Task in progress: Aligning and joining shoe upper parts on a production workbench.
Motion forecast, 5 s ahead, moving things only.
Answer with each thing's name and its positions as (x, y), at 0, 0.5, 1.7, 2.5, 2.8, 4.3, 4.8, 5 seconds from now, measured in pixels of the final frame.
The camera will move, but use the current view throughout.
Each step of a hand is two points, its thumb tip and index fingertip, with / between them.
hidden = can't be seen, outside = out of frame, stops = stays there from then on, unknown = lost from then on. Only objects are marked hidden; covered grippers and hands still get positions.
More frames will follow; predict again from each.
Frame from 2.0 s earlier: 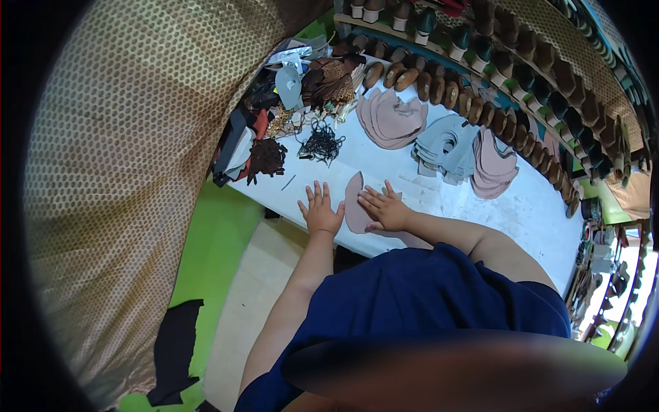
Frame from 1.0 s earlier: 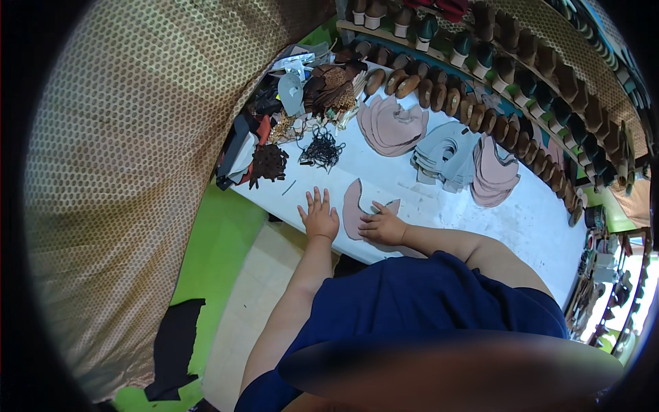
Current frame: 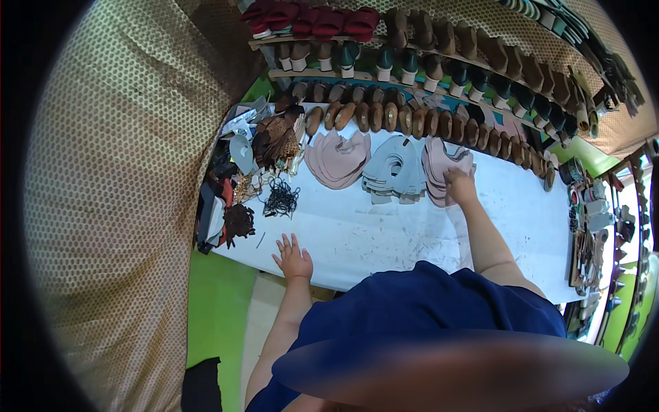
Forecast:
pink U-shaped shoe upper: (338, 160) (338, 160) (338, 147) (342, 135) (334, 152) (316, 175) (334, 139) (340, 150)
pink U-shaped shoe upper: hidden hidden hidden hidden (320, 165) (305, 231) stops
right hand: (452, 182)/(447, 173) (362, 173)/(358, 162) (345, 122)/(342, 114) (354, 131)/(354, 129) (346, 155)/(348, 152) (334, 175)/(333, 172) (343, 162)/(337, 154) (324, 205)/(318, 195)

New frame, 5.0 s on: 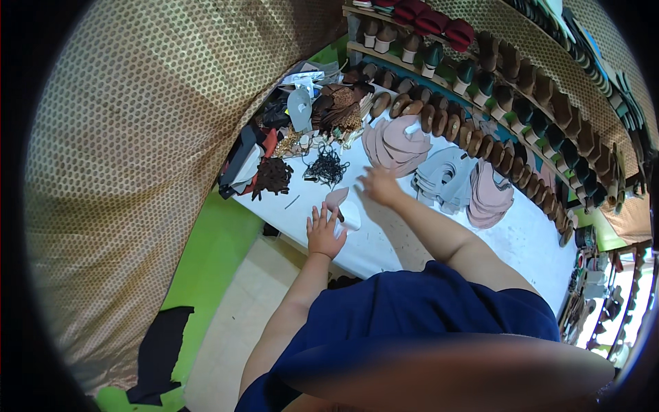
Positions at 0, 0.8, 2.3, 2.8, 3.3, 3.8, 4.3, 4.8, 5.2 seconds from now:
pink U-shaped shoe upper: (341, 206) (406, 183) (434, 235) (376, 211) (370, 222) (381, 227) (373, 227) stops
left hand: (344, 232)/(336, 208) (339, 226)/(336, 209) (341, 195)/(345, 199) (254, 192)/(257, 190) (297, 228)/(288, 198) (298, 231)/(293, 200) (296, 228)/(293, 203) unknown
right hand: (366, 188)/(362, 177) (417, 189)/(414, 184) (436, 224)/(433, 222) (389, 218)/(386, 217) (387, 234)/(385, 231) (394, 220)/(396, 220) (304, 166)/(305, 163) (294, 163)/(294, 161) (302, 132)/(304, 131)

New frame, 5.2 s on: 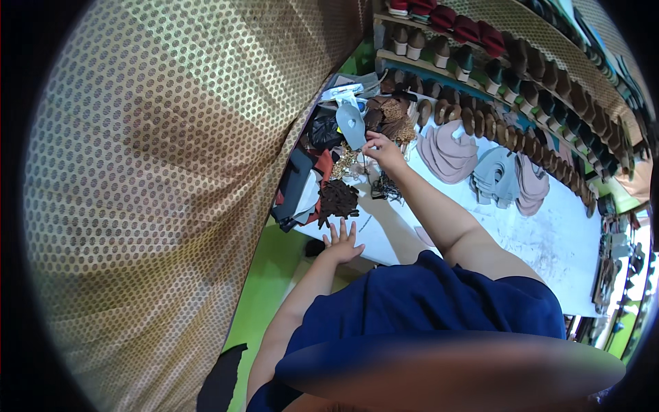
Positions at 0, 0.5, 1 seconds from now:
thin black strip: (366, 167) (429, 164) (503, 202)
right hand: (363, 151)/(363, 150) (444, 138)/(441, 139) (506, 201)/(506, 201)

